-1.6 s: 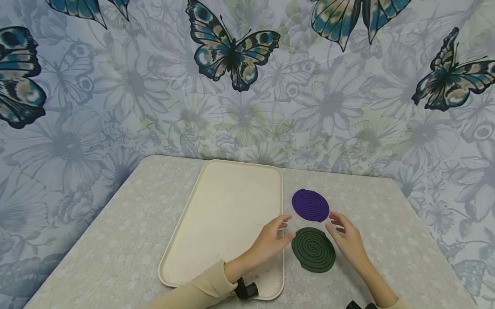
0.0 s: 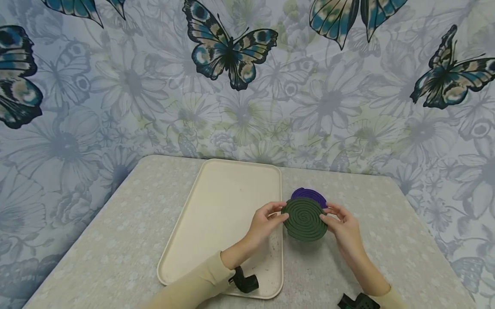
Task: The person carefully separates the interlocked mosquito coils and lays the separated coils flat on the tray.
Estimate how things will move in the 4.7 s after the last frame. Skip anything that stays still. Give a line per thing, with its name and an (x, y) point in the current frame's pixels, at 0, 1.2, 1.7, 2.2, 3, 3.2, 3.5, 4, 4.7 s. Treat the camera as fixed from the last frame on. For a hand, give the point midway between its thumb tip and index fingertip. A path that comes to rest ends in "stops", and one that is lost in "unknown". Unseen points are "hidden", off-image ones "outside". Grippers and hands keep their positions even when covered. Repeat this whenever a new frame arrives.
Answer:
green mosquito coil: (304, 219) (275, 174) (276, 174) (274, 172) (269, 168) (270, 170) (270, 171) (259, 166) (254, 163)
green mosquito coil: (305, 219) (276, 174) (277, 174) (275, 172) (278, 170) (279, 169) (280, 170) (281, 172) (286, 168)
left hand: (281, 209) (253, 174) (266, 177) (267, 178) (268, 177) (268, 178) (269, 180) (261, 175) (241, 161)
right hand: (315, 209) (285, 170) (282, 170) (275, 174) (273, 173) (273, 174) (275, 175) (283, 177) (292, 172)

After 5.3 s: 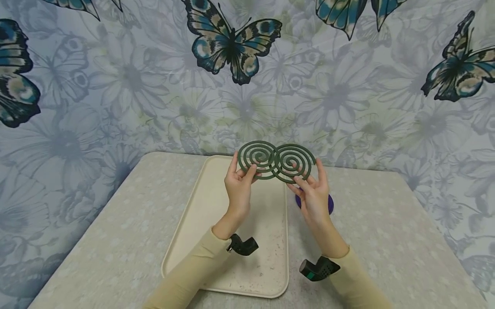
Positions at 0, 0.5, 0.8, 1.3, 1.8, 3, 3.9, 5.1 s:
green mosquito coil: (258, 160) (257, 158) (256, 157) (253, 157) (241, 152) (227, 175) stops
green mosquito coil: (293, 163) (292, 162) (293, 162) (289, 163) (289, 163) (279, 170) (262, 176) (263, 178)
left hand: (239, 156) (237, 153) (236, 152) (232, 149) (221, 148) (210, 171) (206, 166) (228, 168)
right hand: (301, 167) (302, 164) (302, 164) (299, 165) (300, 165) (286, 170) (267, 173) (281, 172)

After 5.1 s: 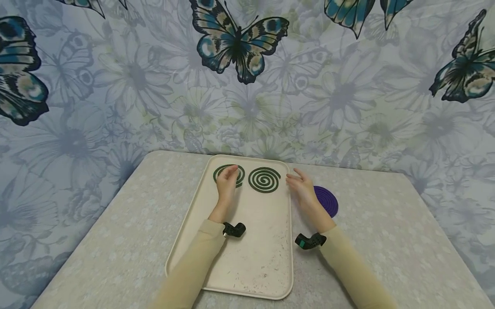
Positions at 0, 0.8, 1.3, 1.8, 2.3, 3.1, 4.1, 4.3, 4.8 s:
purple mosquito coil: (324, 202) (324, 202) (338, 201) (336, 200) (328, 192) (308, 173) (323, 173) (319, 172) (315, 171)
purple mosquito coil: (324, 202) (324, 202) (339, 201) (337, 200) (329, 192) (309, 173) (325, 172) stops
left hand: (232, 168) (293, 182) (305, 186) (301, 184) (292, 179) (270, 163) (288, 168) stops
right hand: (285, 173) (326, 179) (335, 183) (332, 185) (323, 178) (302, 164) (303, 160) (300, 162) (297, 163)

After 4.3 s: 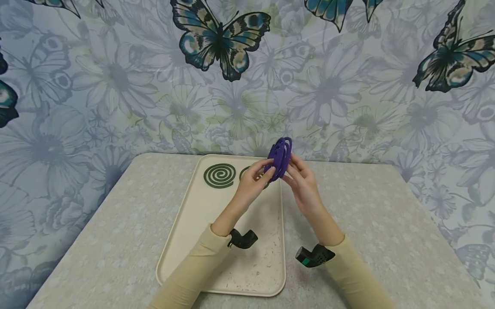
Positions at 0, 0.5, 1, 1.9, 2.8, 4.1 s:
purple mosquito coil: (276, 160) (273, 159) (261, 154) (254, 149) (248, 149) (215, 203)
left hand: (268, 164) (269, 167) (253, 157) (231, 149) (220, 148) (192, 192)
right hand: (280, 159) (277, 161) (287, 160) (294, 160) (297, 159) (287, 166)

